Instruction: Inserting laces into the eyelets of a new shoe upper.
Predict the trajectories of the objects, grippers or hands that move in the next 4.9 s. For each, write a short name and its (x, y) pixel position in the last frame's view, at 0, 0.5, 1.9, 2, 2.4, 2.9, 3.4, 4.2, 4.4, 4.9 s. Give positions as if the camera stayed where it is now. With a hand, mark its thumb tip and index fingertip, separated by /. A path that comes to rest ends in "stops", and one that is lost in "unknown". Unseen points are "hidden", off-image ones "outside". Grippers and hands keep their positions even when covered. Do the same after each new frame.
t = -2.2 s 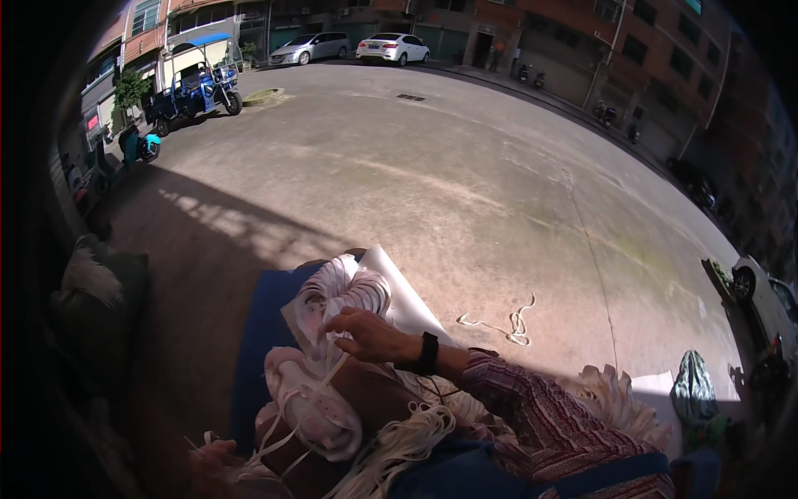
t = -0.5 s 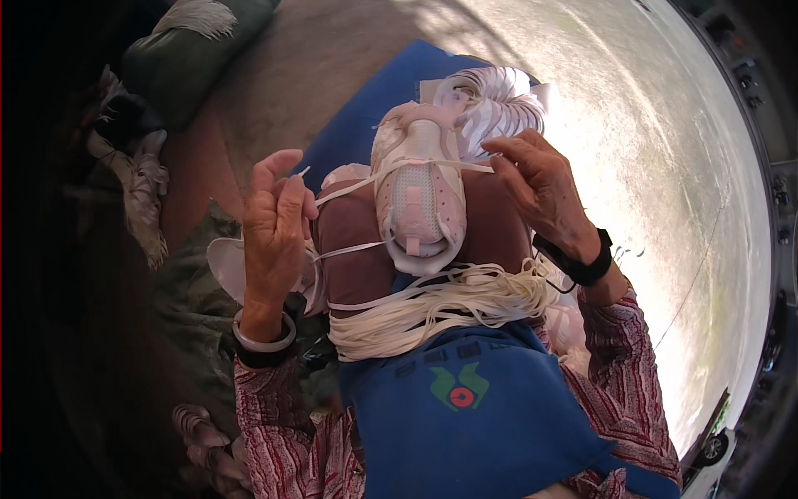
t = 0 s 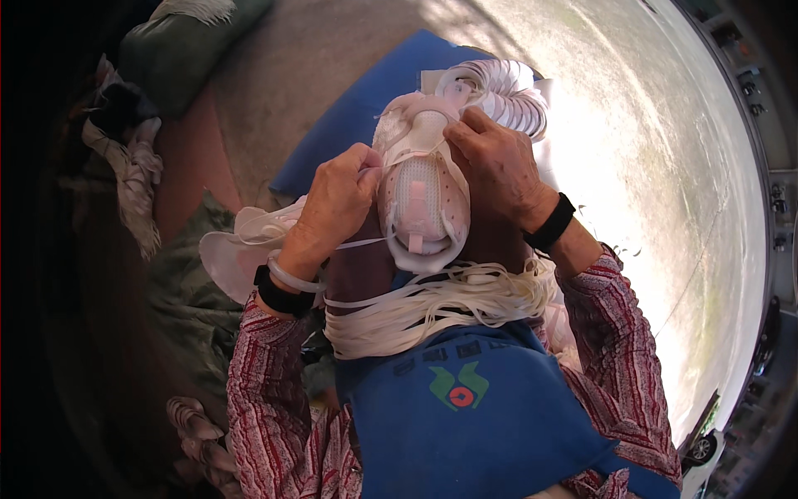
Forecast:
white flat shoelace: (411, 153) (419, 156) (422, 156) (423, 155) (424, 154) (423, 154) (423, 156) (424, 159) (425, 161) (432, 160)
left hand: (374, 165)/(374, 157) (365, 162)/(365, 162) (395, 146)/(392, 143) (391, 143)/(390, 142) (392, 145)/(387, 143) (395, 142)/(393, 138) (403, 144)/(394, 139) (401, 187)/(395, 155) (406, 190)/(397, 157) (431, 173)/(421, 162)
right hand: (452, 150)/(454, 139) (475, 168)/(468, 156) (448, 156)/(456, 158) (448, 156)/(456, 158) (452, 156)/(457, 160) (452, 155)/(456, 160) (447, 158)/(453, 161) (450, 184)/(447, 158) (461, 183)/(447, 153) (459, 179)/(448, 157)

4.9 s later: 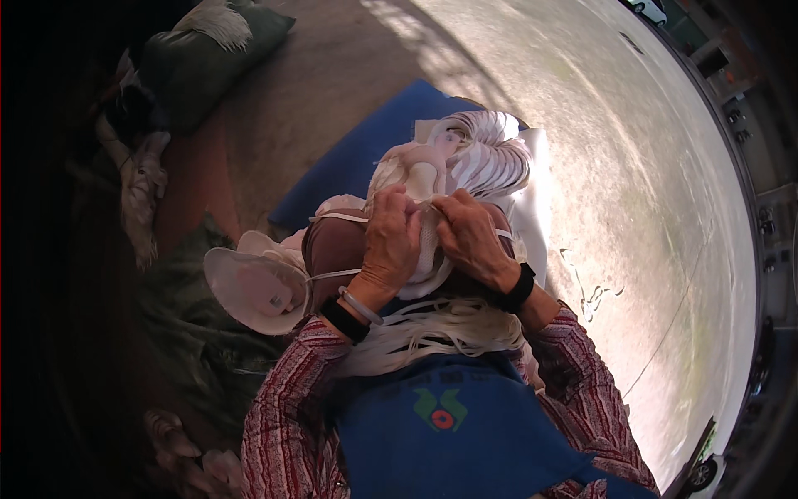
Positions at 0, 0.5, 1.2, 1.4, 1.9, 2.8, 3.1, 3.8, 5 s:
white flat shoelace: (421, 203) (409, 202) (430, 198) (392, 197) (382, 198) (410, 205) (421, 196) (418, 210) (414, 195)
pink and white shoe upper: (418, 210) (415, 201) (429, 199) (425, 189) (414, 196) (413, 217) (424, 207) (417, 221) (415, 218)
left hand: (419, 215)/(411, 204) (412, 219)/(404, 212) (388, 218)/(381, 192) (387, 214)/(382, 189) (368, 212)/(374, 200) (364, 222)/(357, 217) (413, 221)/(433, 243) (450, 375)/(467, 359) (392, 256)/(405, 271)
right hand: (444, 221)/(435, 202) (418, 233)/(416, 214) (375, 246)/(376, 238) (399, 215)/(402, 204) (393, 219)/(391, 210) (383, 326)/(391, 319) (382, 434)/(396, 416) (494, 336)/(473, 346) (442, 197)/(436, 186)

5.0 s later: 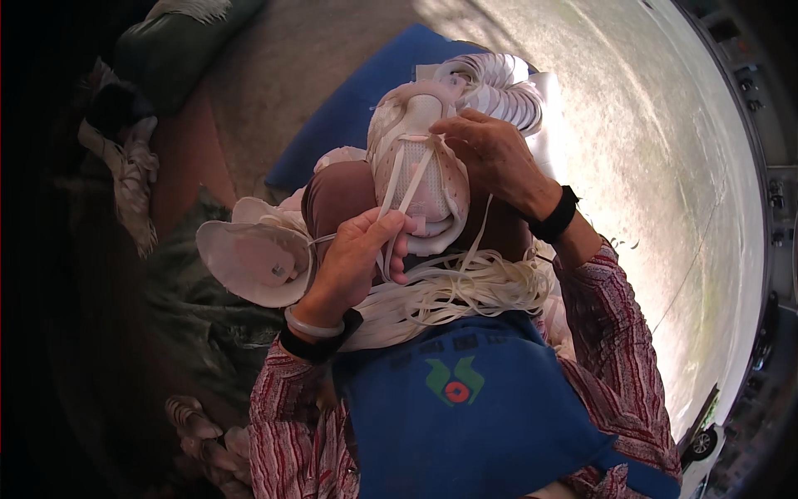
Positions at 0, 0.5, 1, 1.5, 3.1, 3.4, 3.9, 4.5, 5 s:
white flat shoelace: (416, 140) (415, 139) (417, 143) (418, 147) (413, 159) (425, 143) stops
left hand: (395, 210)/(411, 226) (395, 205)/(409, 225) (344, 205)/(365, 231) (294, 139)/(338, 147) (354, 471)/(339, 435) (362, 263)/(376, 255) (396, 183)/(412, 190) (433, 221)/(440, 209) (341, 203)/(352, 214)
right hand: (449, 140)/(441, 129) (436, 143)/(442, 134) (446, 175)/(451, 154) (509, 174)/(490, 182) (406, 234)/(367, 205) (423, 299)/(413, 284) (409, 371)/(410, 359) (421, 193)/(431, 209) (509, 165)/(497, 183)

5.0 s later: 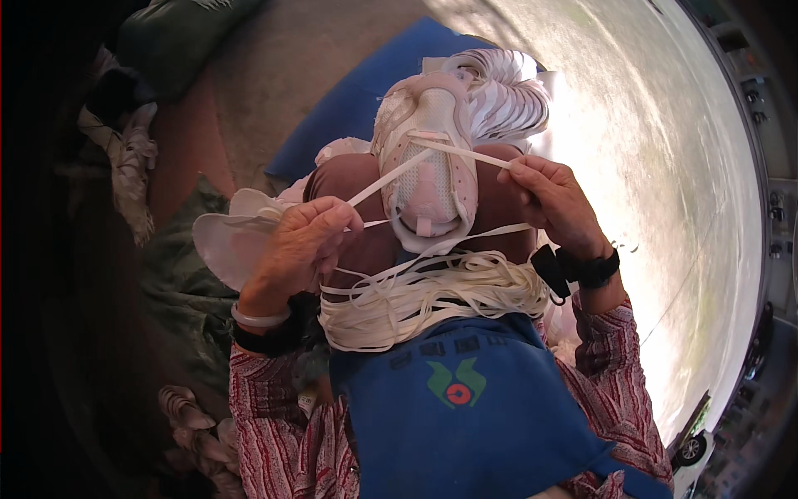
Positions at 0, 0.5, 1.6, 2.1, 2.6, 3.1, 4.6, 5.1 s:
white flat shoelace: (426, 142) (426, 144) (425, 144) (427, 144) (425, 142) (424, 143) (422, 135) (401, 138)
pink and white shoe upper: (426, 162) (426, 162) (426, 162) (426, 162) (426, 162) (423, 163) (426, 160) (405, 144)
left hand: (334, 199)/(346, 211) (103, 277)/(104, 271) (363, 175)/(372, 175) (370, 172)/(373, 165) (377, 155)/(375, 150) (377, 143)/(376, 140) (410, 168)/(399, 130) (391, 156)/(387, 132)
right hand: (516, 164)/(502, 183) (548, 144)/(544, 160) (521, 205)/(522, 193) (489, 180)/(486, 169) (462, 157)/(461, 147) (462, 149)/(464, 153) (450, 160)/(451, 153) (410, 164)/(414, 156)

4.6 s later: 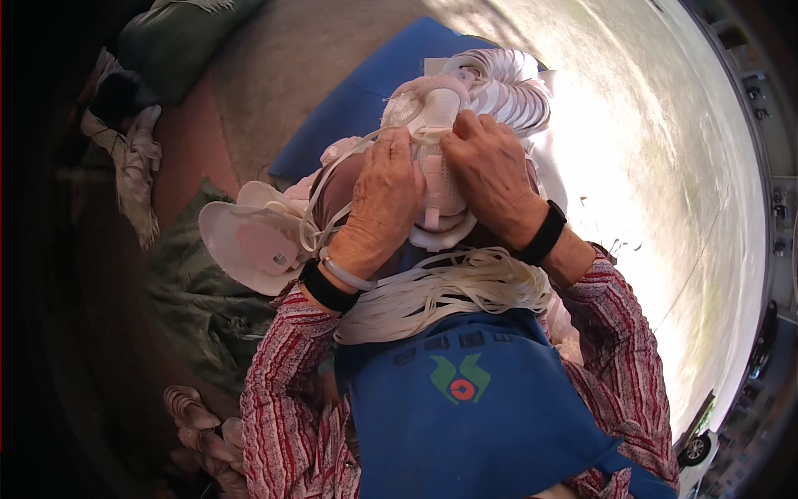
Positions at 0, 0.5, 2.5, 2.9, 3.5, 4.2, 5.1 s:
white flat shoelace: (426, 133) (406, 136) (445, 141) (451, 138) (444, 140) (436, 143) (437, 143)
pink and white shoe upper: (431, 157) (417, 142) (438, 160) stops
left hand: (415, 166)/(404, 129) (397, 154)/(393, 130) unknown
right hand: (454, 158)/(455, 150) (415, 161)/(419, 154) (516, 299)/(495, 311) (506, 290)/(484, 302) (496, 292)/(471, 304) (421, 346)/(416, 335) (466, 159)/(463, 171)

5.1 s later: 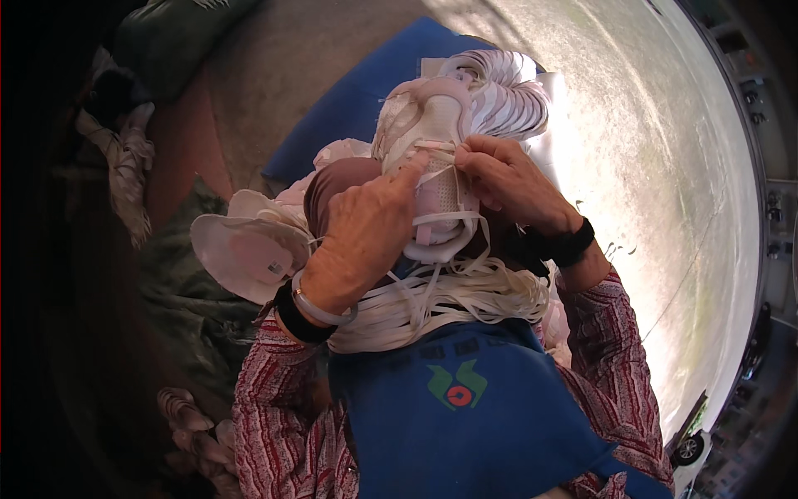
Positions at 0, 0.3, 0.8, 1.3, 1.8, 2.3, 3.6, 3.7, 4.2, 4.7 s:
left hand: (401, 195)/(415, 158) (404, 200)/(414, 175) (441, 258)/(421, 268) (465, 310)/(444, 310) (424, 208)/(448, 225) (278, 208)/(288, 226) (380, 174)/(376, 180) (366, 159)/(362, 164) (362, 172)/(369, 167) (384, 165)/(388, 155)
right hand: (464, 166)/(461, 178) (468, 157)/(469, 165) (453, 194)/(450, 155) (418, 249)/(425, 245) (411, 275)/(415, 279) (532, 201)/(515, 215) (499, 203)/(500, 169) (495, 226)/(490, 200) (517, 214)/(522, 211) (497, 236)/(495, 230)

